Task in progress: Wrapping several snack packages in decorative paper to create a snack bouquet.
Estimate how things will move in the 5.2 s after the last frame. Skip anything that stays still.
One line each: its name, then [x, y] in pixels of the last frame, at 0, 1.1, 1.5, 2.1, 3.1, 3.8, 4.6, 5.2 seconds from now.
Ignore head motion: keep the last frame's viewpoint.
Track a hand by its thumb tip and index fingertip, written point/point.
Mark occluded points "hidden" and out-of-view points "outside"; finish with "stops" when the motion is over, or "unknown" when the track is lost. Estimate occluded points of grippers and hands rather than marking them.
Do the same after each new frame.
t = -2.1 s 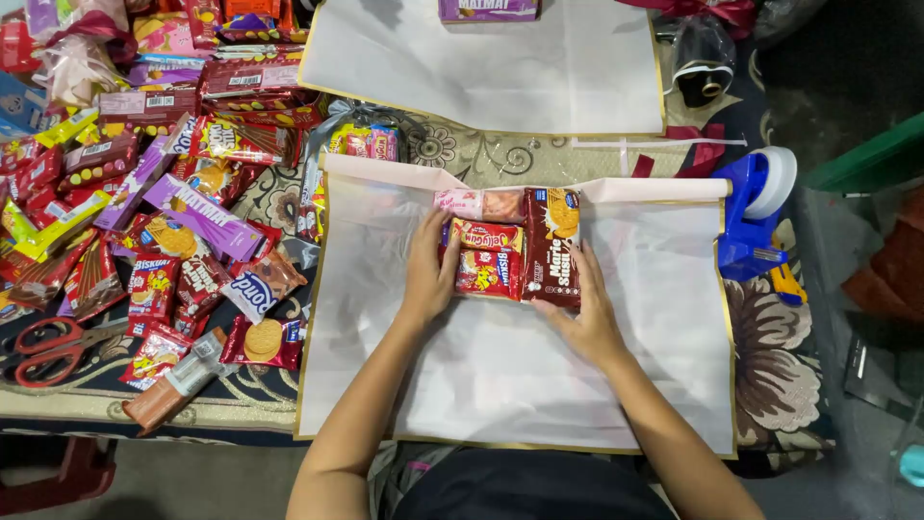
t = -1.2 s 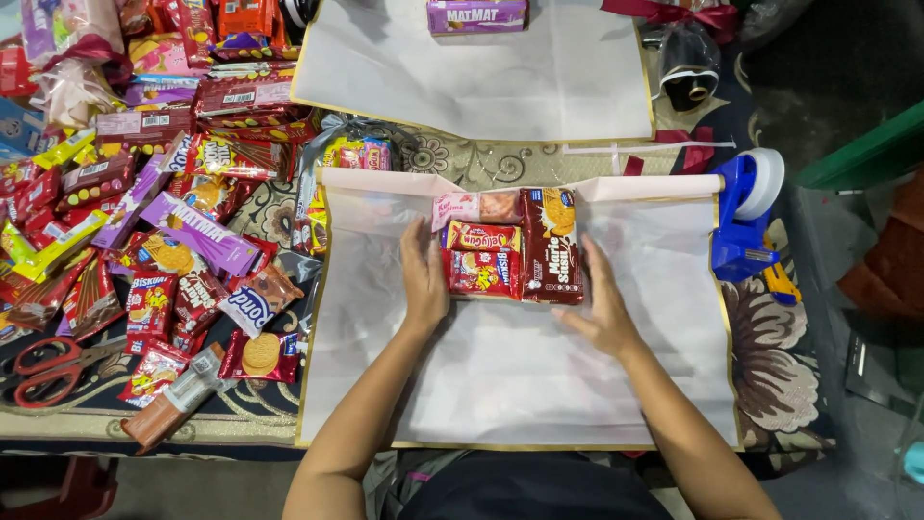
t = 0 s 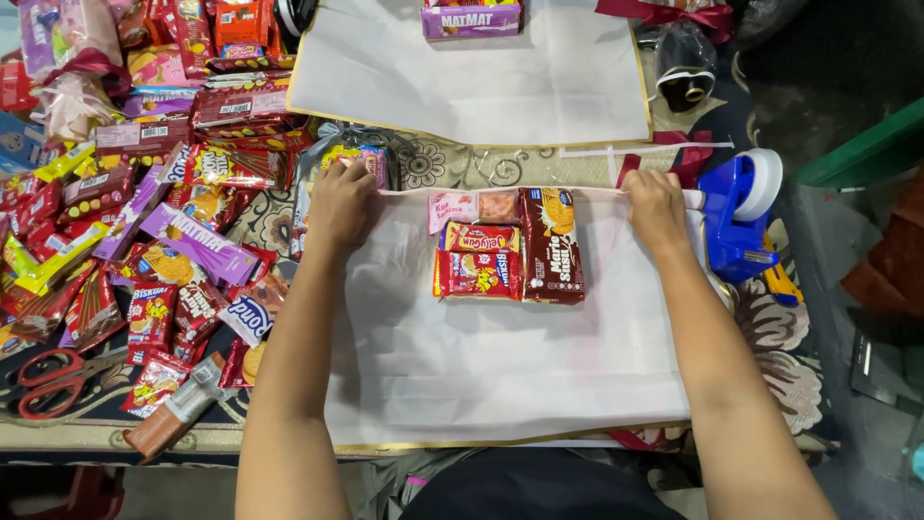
white wrapping paper with gold border: [517, 318] [517, 308] [520, 306] [518, 309] [522, 310] [522, 310] [520, 307] [519, 291]
left hand: [372, 193]/[369, 192] [413, 237]/[419, 214] [432, 197]/[425, 175] [422, 198]/[417, 193] [513, 226]/[510, 192] [487, 237]/[457, 199] [473, 421]/[467, 367] [428, 430]/[422, 365]
right hand: [629, 184]/[630, 192] [640, 185]/[635, 192] [635, 195]/[630, 190] [640, 193]/[635, 194] [526, 257]/[536, 214] [538, 253]/[564, 209] [609, 419]/[585, 358] [618, 369]/[604, 340]

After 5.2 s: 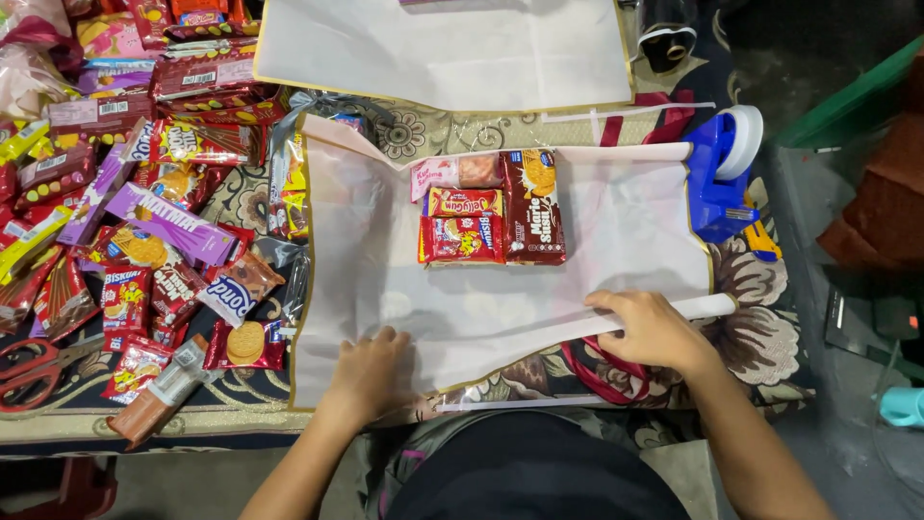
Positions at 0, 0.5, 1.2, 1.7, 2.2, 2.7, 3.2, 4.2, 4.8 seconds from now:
white wrapping paper with gold border: [502, 263] [503, 251] [499, 245] [500, 247] [499, 246] [500, 246] [501, 247] [502, 245] [500, 235]
left hand: [416, 405]/[408, 341] [370, 354]/[379, 310] [485, 341]/[471, 304] [454, 347]/[442, 294] [421, 287]/[409, 287] [420, 277]/[408, 281] [418, 277]/[415, 280] [433, 351]/[437, 302] [413, 307]/[411, 304]
right hand: [602, 334]/[588, 306] [601, 320]/[593, 300] [555, 314]/[553, 294] [557, 316]/[572, 276] [574, 275]/[585, 276] [574, 269]/[587, 275] [575, 281]/[566, 276] [552, 333]/[566, 286] [571, 296]/[582, 293]

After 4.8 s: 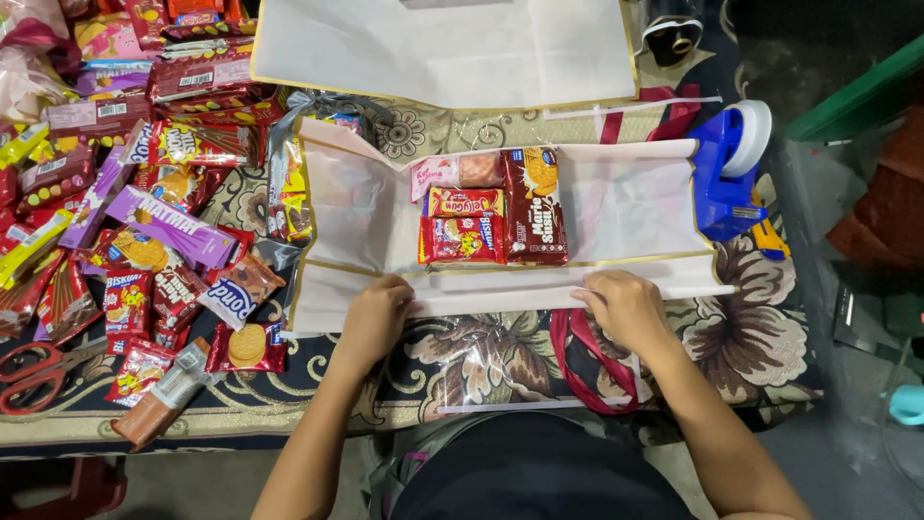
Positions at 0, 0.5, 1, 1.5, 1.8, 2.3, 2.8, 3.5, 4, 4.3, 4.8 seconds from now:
left hand: [415, 308]/[413, 305] [419, 310]/[425, 302] [420, 314]/[425, 304] [418, 274]/[410, 275] [417, 279]/[405, 276] [414, 277]/[403, 274] [417, 302]/[422, 285] [462, 294]/[464, 283] [508, 284]/[510, 280] stops
right hand: [574, 297]/[585, 293] [585, 293]/[579, 294] [583, 290]/[583, 286] [577, 269]/[577, 268] [579, 275]/[577, 267] [582, 274]/[580, 272] [583, 288]/[577, 276] [566, 270]/[575, 273] [556, 286]/[563, 280] [561, 280]/[564, 285] [556, 288]/[556, 280]

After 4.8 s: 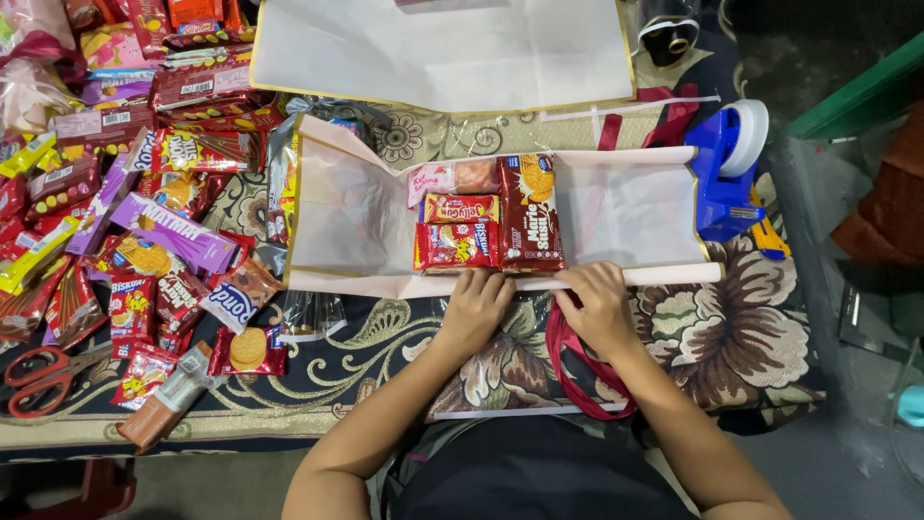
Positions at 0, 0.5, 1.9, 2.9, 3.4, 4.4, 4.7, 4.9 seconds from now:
left hand: [510, 285]/[510, 282] [507, 282]/[514, 272] [506, 291]/[509, 283] [525, 278]/[526, 274] [527, 287]/[531, 280] [525, 285]/[524, 279] [528, 278]/[523, 277] [526, 276]/[519, 278]
right hand: [554, 287]/[555, 280] [547, 286]/[552, 281] [548, 282]/[554, 282] [549, 274]/[550, 269] [546, 279]/[549, 281] [549, 279]/[549, 278] [545, 273]/[549, 274] [542, 269]/[549, 272]

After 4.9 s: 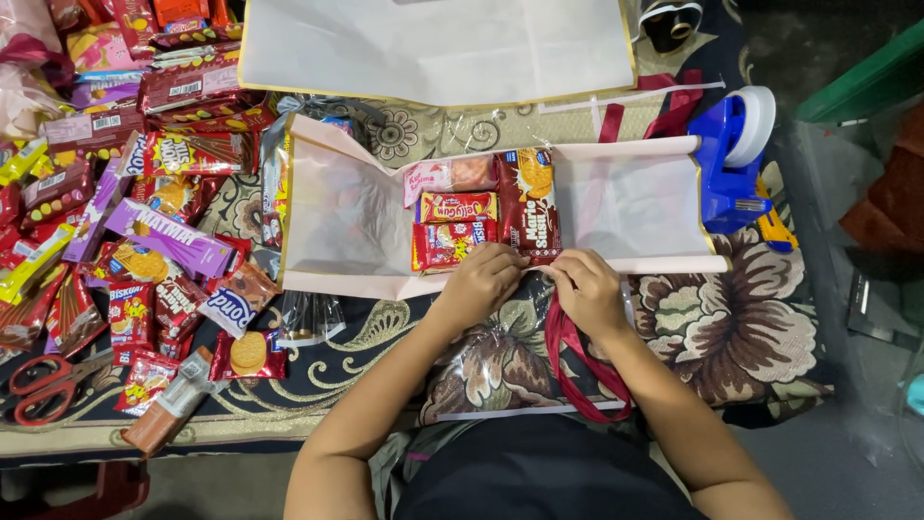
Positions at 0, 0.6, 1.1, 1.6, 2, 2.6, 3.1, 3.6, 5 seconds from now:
left hand: [525, 274]/[518, 276] [517, 265]/[517, 265] [522, 265]/[515, 263] [522, 264]/[512, 263] [521, 263]/[514, 262] [520, 263]/[513, 261] [521, 264]/[514, 262] [518, 266]/[513, 264] [505, 262]/[517, 256]
right hand: [542, 266]/[550, 269] [545, 268]/[551, 269] [553, 266]/[556, 264] [558, 265]/[563, 255] [554, 274]/[561, 251] [560, 269]/[564, 250] [561, 269]/[564, 253] [643, 258]/[645, 253] [755, 233]/[752, 230]

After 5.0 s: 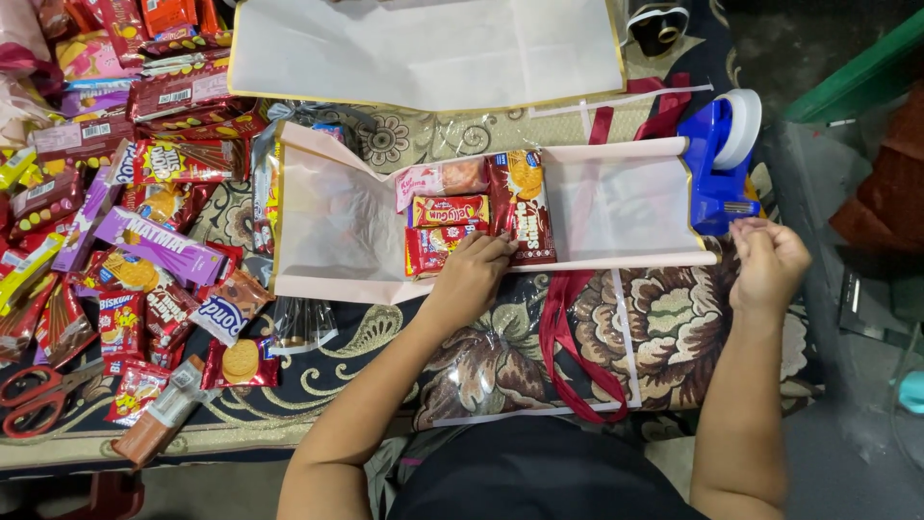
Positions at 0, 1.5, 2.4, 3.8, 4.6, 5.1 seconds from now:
piece of clear tape: [738, 221] [531, 261] [527, 261] [526, 267] stops
right hand: [748, 234]/[745, 231] [532, 265]/[531, 265] [527, 264]/[527, 270] [529, 279]/[530, 268] [529, 279]/[532, 267] [526, 289]/[535, 279]

